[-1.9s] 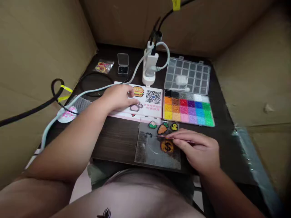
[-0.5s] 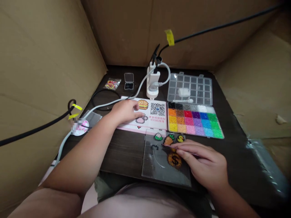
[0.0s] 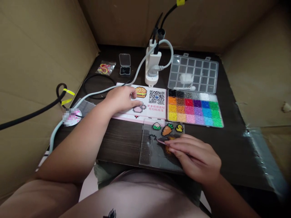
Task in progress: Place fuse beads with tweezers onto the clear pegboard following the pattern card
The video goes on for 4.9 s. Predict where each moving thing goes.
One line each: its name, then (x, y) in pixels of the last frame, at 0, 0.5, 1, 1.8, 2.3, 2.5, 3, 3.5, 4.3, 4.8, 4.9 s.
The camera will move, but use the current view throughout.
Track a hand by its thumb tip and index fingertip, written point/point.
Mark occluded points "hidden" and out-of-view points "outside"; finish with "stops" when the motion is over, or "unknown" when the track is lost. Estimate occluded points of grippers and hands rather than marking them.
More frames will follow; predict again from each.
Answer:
pink tweezers: (171, 146) (170, 146) (170, 147) (175, 143) (218, 100) (203, 101) (211, 101) stops
right hand: (173, 147)/(167, 149) (171, 148)/(165, 149) (171, 148)/(167, 149) (175, 143)/(172, 143) (206, 98)/(207, 95) (193, 99)/(195, 97) (202, 97)/(204, 95) stops

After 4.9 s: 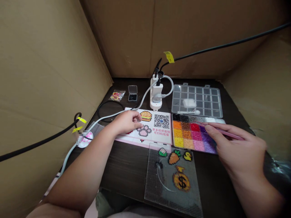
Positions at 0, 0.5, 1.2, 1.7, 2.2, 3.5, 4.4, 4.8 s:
pink tweezers: (216, 129) (220, 122) (189, 117) (189, 117) (192, 116) (195, 119) (206, 117) (217, 136)
right hand: (205, 124)/(208, 122) (208, 118)/(211, 118) (183, 116)/(181, 116) (184, 116)/(183, 117) (188, 115)/(187, 115) (188, 116)/(189, 118) (193, 114)/(195, 116) (206, 135)/(211, 134)

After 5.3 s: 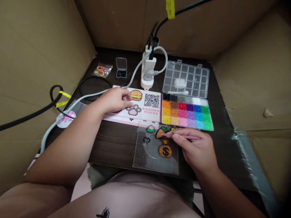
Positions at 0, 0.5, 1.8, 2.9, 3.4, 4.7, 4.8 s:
pink tweezers: (179, 136) (172, 140) (163, 142) (162, 143) (161, 142) (187, 99) (184, 96)
right hand: (171, 134)/(172, 135) (167, 136)/(163, 138) (162, 141)/(158, 144) (161, 143)/(157, 145) (161, 142)/(156, 144) (182, 96)/(181, 98) (178, 95)/(177, 97)

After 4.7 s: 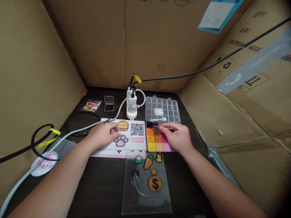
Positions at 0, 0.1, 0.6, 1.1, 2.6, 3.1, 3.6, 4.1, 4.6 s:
pink tweezers: (165, 128) (162, 125) (161, 124) (159, 126) (171, 142) (162, 155) (149, 172) stops
right hand: (160, 126)/(160, 127) (158, 125)/(157, 126) (158, 124)/(157, 124) (155, 125)/(155, 125) (167, 142)/(169, 140) (155, 155)/(156, 154) (147, 173)/(144, 176) (147, 175)/(143, 179) (148, 174)/(143, 179)

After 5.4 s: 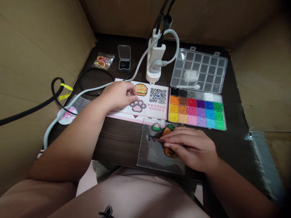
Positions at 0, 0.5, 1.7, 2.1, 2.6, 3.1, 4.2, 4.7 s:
pink tweezers: (167, 141) (172, 140) (190, 129) (191, 129) (213, 113) (202, 89) (193, 92) (194, 92)
right hand: (167, 142)/(162, 145) (171, 140)/(167, 144) (184, 128)/(183, 129) (183, 128)/(184, 129) (207, 110)/(206, 109) (193, 86)/(192, 88) (189, 90)/(188, 92) (189, 89)/(188, 90)

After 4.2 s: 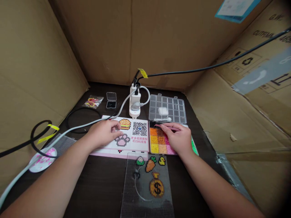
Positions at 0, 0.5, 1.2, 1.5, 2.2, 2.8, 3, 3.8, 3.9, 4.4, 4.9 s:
pink tweezers: (165, 127) (165, 126) (165, 125) (163, 126) (163, 126) (164, 126) (163, 126) (163, 126) (163, 126) (164, 126) (180, 128)
right hand: (162, 125)/(162, 126) (161, 124)/(161, 125) (161, 124)/(161, 125) (160, 125)/(159, 126) (160, 125)/(160, 126) (161, 125)/(160, 125) (159, 125)/(159, 126) (159, 125)/(159, 125) (159, 125)/(159, 126) (160, 124)/(160, 124) (172, 124)/(173, 124)

